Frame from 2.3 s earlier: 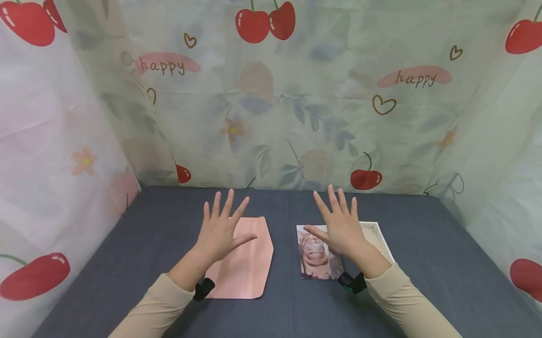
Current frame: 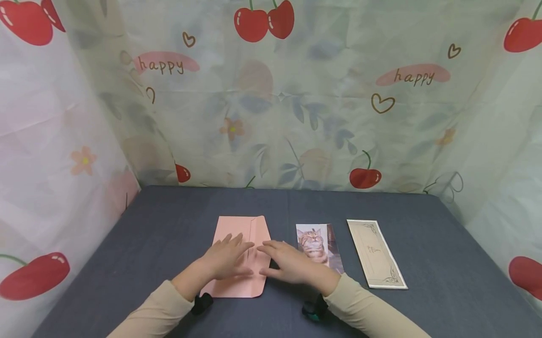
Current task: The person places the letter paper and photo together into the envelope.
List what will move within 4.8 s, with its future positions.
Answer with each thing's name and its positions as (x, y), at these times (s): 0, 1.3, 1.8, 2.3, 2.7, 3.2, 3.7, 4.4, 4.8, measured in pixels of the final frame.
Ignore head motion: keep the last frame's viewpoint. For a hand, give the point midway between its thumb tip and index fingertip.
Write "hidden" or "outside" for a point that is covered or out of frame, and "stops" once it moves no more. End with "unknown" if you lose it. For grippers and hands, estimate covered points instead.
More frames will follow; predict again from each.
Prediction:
right hand: (259, 256) (259, 263) (259, 263) (259, 263) (259, 263) (260, 260) (269, 248) (296, 240) (314, 235)

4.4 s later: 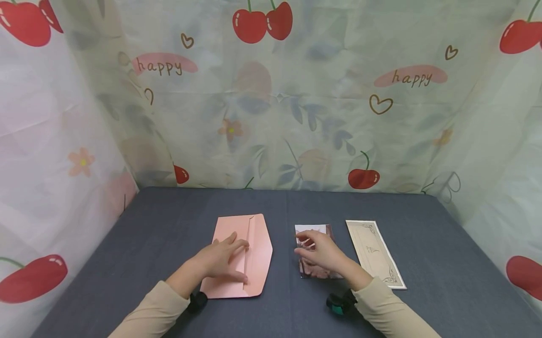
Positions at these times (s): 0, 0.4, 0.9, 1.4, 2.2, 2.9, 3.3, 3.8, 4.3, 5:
cat photo: (318, 251) (318, 251) (318, 251) (318, 250) (318, 250) (318, 246) (317, 245) (314, 242) (309, 241) (300, 242)
right hand: (295, 240) (313, 236) (330, 237) (332, 242) (332, 243) (332, 238) (331, 235) (328, 232) (323, 231) (314, 231)

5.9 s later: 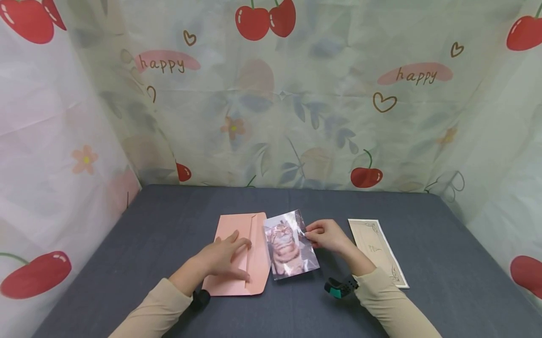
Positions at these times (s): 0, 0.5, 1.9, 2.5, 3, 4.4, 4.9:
cat photo: (290, 244) (283, 246) (268, 248) (263, 248) (259, 249) (256, 251) (256, 251)
right hand: (304, 231) (298, 233) (284, 236) (279, 237) (276, 238) (267, 241) (264, 240)

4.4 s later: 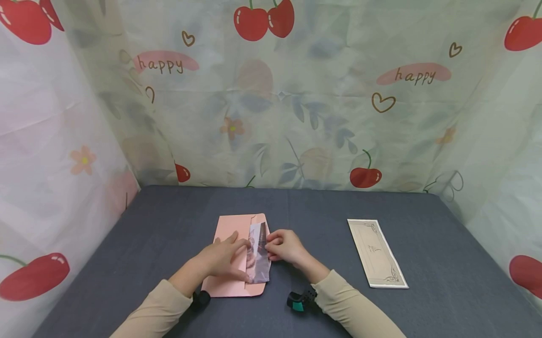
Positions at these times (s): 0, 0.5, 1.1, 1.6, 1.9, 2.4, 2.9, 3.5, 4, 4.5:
right hand: (266, 241) (264, 241) (261, 241) (258, 243) (257, 243) (256, 243) stops

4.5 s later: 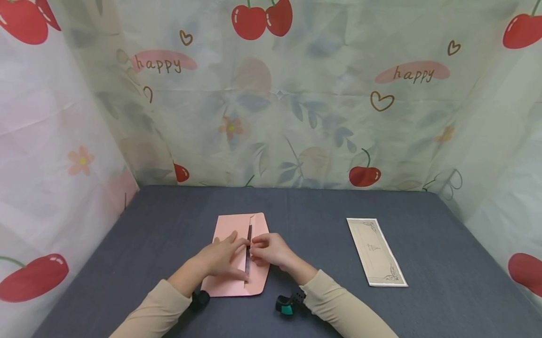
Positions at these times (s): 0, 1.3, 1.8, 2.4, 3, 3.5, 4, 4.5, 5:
right hand: (252, 243) (293, 235) (321, 228) (361, 226) (380, 231) (380, 237) (380, 240) (381, 239) (381, 232)

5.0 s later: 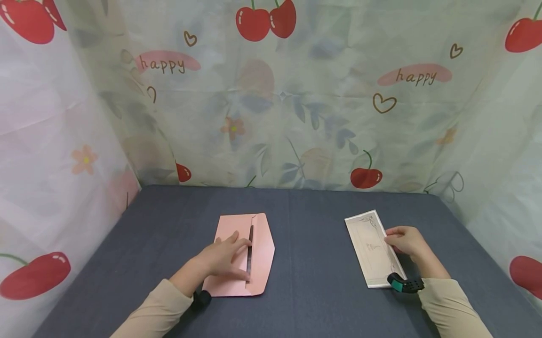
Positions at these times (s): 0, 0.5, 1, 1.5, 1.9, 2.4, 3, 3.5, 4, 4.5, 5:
folded cream letter paper: (373, 248) (367, 244) (360, 240) (352, 240) (343, 241) (334, 240) (326, 241) (321, 241) (314, 243) (306, 244) (299, 246)
right hand: (382, 234) (374, 227) (367, 223) (360, 224) (352, 223) (342, 224) (335, 225) (329, 225) (322, 226) (315, 227) (308, 228)

